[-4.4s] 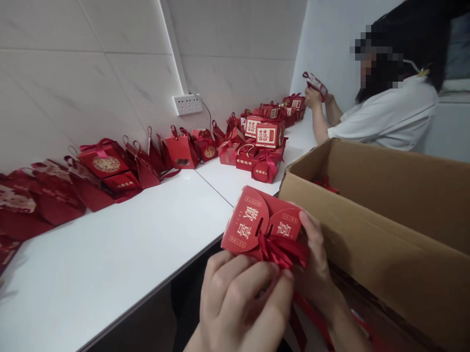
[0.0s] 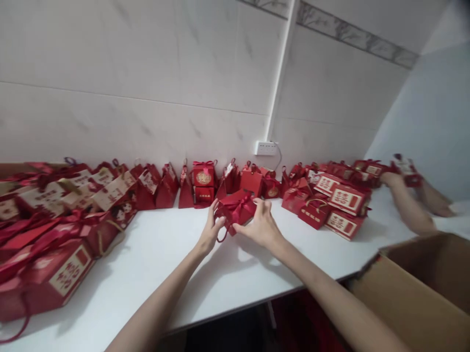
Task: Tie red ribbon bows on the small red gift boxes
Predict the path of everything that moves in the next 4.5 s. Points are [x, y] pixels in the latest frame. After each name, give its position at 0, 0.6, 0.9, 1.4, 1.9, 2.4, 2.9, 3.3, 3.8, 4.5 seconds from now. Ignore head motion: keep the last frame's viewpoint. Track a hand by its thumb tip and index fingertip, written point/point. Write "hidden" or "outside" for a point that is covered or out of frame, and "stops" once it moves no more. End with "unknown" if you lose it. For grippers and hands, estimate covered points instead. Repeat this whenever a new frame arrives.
plain-topped red gift box with bow and red cord handle: [237, 210] [207, 225] [210, 225] [216, 216] [217, 217] [215, 221] [204, 223] [203, 223] [203, 224] [209, 223]
left hand: [224, 216]/[221, 202] [202, 219]/[199, 204] [205, 222]/[201, 207] [204, 218]/[199, 226] [215, 231]/[209, 240] [201, 228]/[199, 217] [204, 221]/[193, 208] [204, 220]/[192, 209] [204, 218]/[190, 210] [210, 222]/[197, 210]
right hand: [235, 226]/[251, 201] [213, 239]/[218, 210] [214, 242]/[219, 207] [217, 230]/[227, 201] [219, 230]/[227, 203] [221, 234]/[223, 202] [218, 225]/[222, 230] [211, 232]/[213, 241] [211, 234]/[215, 239] [217, 221]/[223, 219]

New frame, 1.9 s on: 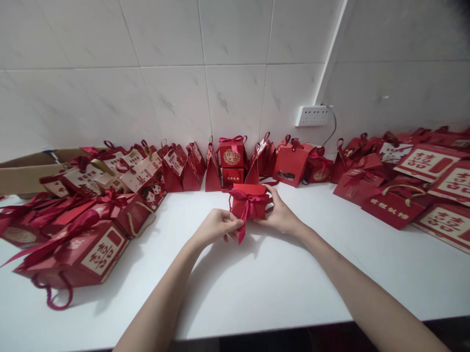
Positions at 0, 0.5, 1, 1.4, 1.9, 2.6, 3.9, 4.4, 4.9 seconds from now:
plain-topped red gift box with bow and red cord handle: [249, 202] [246, 208] [233, 209] [232, 209] [232, 210] [239, 210] [242, 211] stops
left hand: [248, 222]/[240, 232] [230, 217]/[227, 202] [233, 208]/[220, 191] [233, 206]/[218, 192] [233, 204]/[216, 193] [240, 210]/[224, 194] [228, 203]/[227, 213] stops
right hand: [252, 219]/[261, 186] [255, 225]/[256, 185] [250, 213]/[255, 220] [243, 222]/[244, 231] [242, 224]/[248, 229] [250, 209]/[257, 207] [255, 204]/[258, 209] [256, 204]/[259, 208] [260, 200]/[264, 206]

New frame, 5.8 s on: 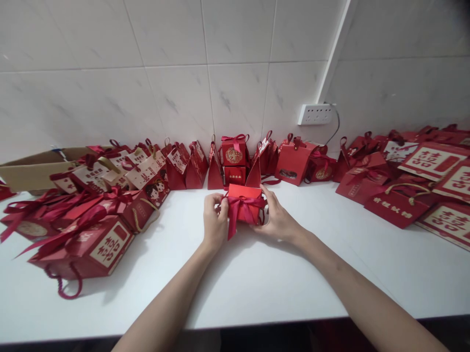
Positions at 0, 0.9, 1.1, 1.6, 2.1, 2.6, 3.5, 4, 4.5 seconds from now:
plain-topped red gift box with bow and red cord handle: [244, 205] [249, 207] [248, 208] [249, 207] [248, 207] [248, 207] [263, 188] [261, 190] hidden
left hand: [224, 199]/[225, 201] [257, 229]/[263, 227] [257, 229]/[263, 227] [258, 230]/[265, 229] [259, 229]/[264, 227] [259, 228]/[264, 227] [226, 199]/[225, 204] [231, 204]/[230, 206] [379, 282]/[391, 278]
right hand: [250, 227]/[258, 185] [248, 233]/[272, 187] [249, 231]/[271, 187] [249, 232]/[272, 187] [248, 232]/[271, 188] [248, 232]/[270, 188] [279, 187]/[265, 191] [266, 220]/[293, 177] unknown

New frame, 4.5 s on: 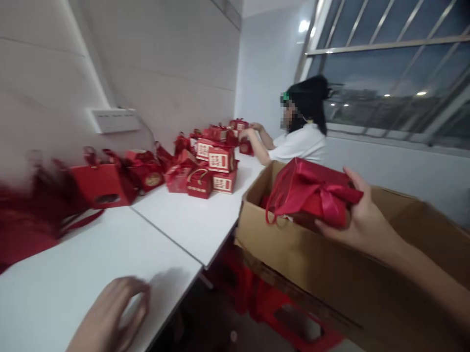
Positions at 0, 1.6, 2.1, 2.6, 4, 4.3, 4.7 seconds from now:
red double-happiness gift box with ribbon and gold cord: [221, 158] [221, 158] [221, 158] [214, 155] [4, 344] [13, 346] [18, 337]
left hand: [173, 286]/[179, 275] [285, 231]/[281, 218] [243, 252]/[251, 230] [14, 334]/[41, 310] outside outside outside

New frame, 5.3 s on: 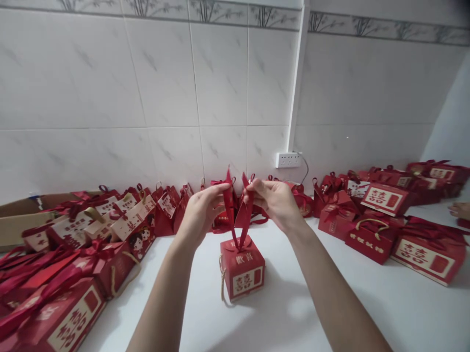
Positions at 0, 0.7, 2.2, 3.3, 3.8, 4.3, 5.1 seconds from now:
red double-happiness gift box with ribbon and gold cord: [242, 267] [238, 281] [245, 288] stops
left hand: [220, 185]/[227, 185] [232, 200]/[227, 177] [234, 274]/[218, 280] [229, 270]/[216, 280] [225, 272]/[217, 274] [223, 263]/[215, 268] [220, 274]/[211, 286]
right hand: [254, 180]/[250, 189] [246, 226]/[230, 209] [262, 278]/[265, 271] [258, 262]/[269, 276] [260, 263]/[266, 276] [262, 259]/[270, 274] [266, 271]/[274, 284]

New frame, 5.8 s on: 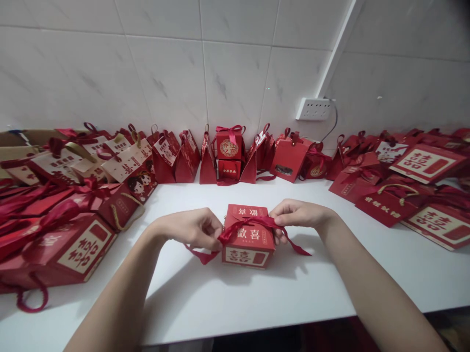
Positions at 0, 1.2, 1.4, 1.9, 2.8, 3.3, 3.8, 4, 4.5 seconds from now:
red double-happiness gift box with ribbon and gold cord: [248, 236] [247, 237] [247, 237] [247, 238] [248, 243] [243, 246] [237, 243] stops
left hand: [217, 247]/[206, 248] [230, 219]/[215, 228] [229, 219]/[216, 228] [229, 221]/[216, 227] [229, 227]/[227, 226] [229, 223]/[217, 222] [238, 220]/[233, 228] [238, 220]/[230, 228] [232, 201]/[228, 209]
right hand: [274, 224]/[279, 237] [275, 233]/[279, 235] [277, 235]/[279, 237] [277, 236]/[280, 239] [247, 209]/[241, 216] [242, 213]/[231, 212] [237, 201]/[225, 203] [234, 210]/[233, 205] [232, 213]/[227, 202]

